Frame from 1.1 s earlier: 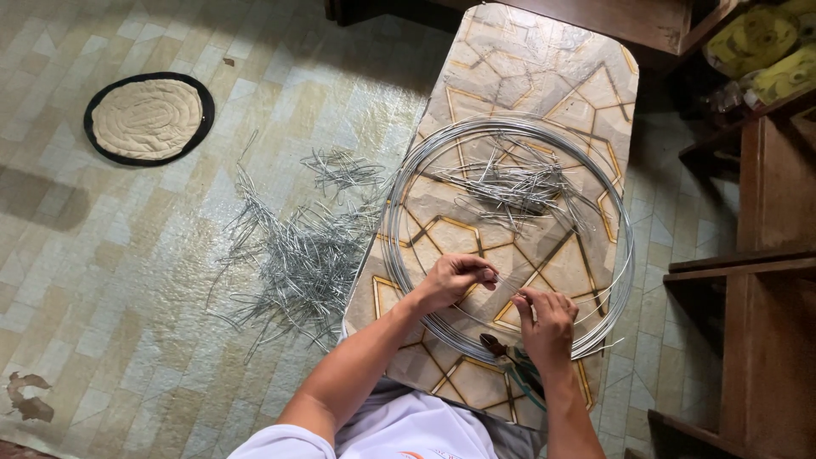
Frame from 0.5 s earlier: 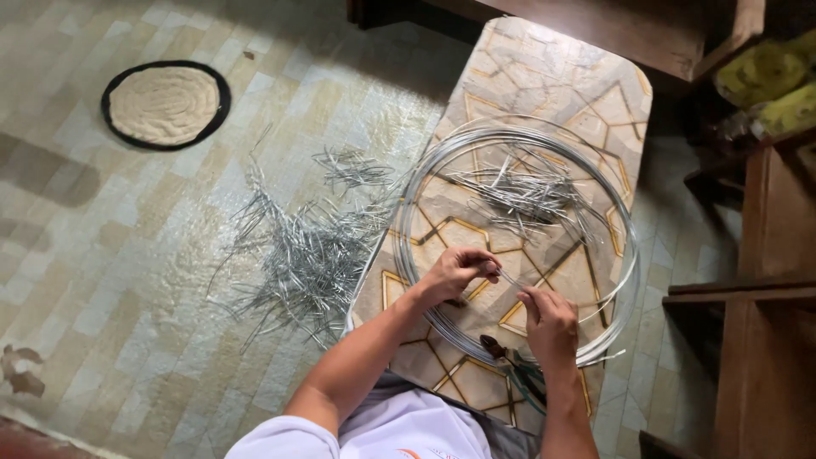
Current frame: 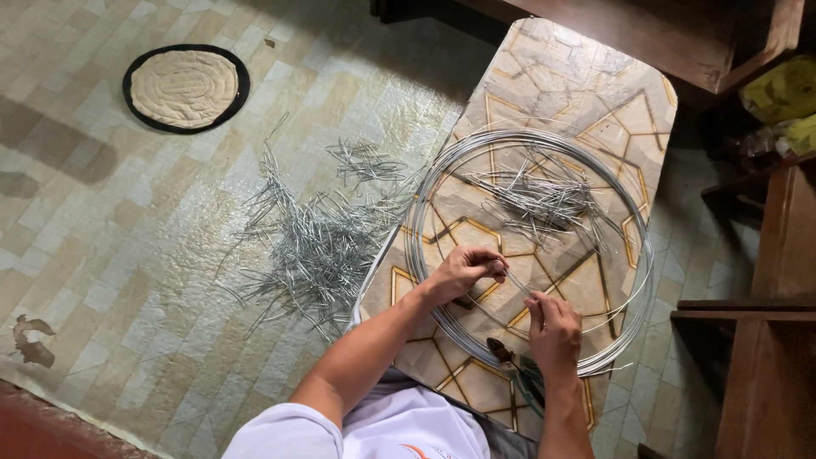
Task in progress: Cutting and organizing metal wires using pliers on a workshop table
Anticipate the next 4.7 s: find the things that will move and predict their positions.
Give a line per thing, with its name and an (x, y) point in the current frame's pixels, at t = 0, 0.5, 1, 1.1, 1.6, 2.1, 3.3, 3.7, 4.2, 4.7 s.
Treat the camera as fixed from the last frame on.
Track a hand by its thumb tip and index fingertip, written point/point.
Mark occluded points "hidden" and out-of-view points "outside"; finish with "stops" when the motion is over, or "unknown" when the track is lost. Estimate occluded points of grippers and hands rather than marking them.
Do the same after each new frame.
left hand: (501, 269)/(508, 268) (504, 264)/(508, 259) (501, 266)/(510, 259) (503, 267)/(511, 263) (488, 250)/(495, 251) (487, 249)/(493, 249) (485, 244)/(500, 249) (481, 243)/(491, 248) (485, 244)/(494, 252) (492, 234)/(503, 241)

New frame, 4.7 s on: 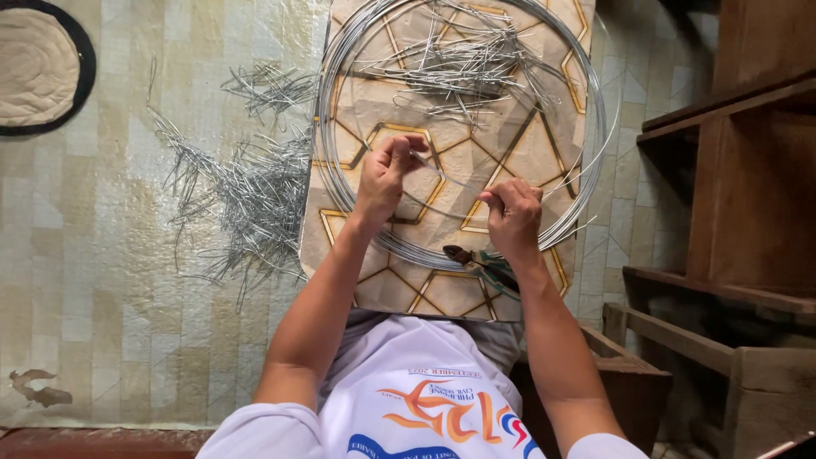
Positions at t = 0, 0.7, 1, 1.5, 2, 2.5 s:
long silver wire strand: (462, 184) (476, 195) (476, 196) (475, 194) (486, 197) (486, 194)
left hand: (407, 139)/(425, 141) (463, 206)/(461, 202) (465, 205)/(465, 200) (460, 206)/(466, 198) stops
right hand: (477, 192)/(484, 196) (472, 198)/(478, 200) (474, 198)/(479, 200) (475, 201)/(476, 188) (483, 286)/(507, 265) (497, 286)/(508, 276)

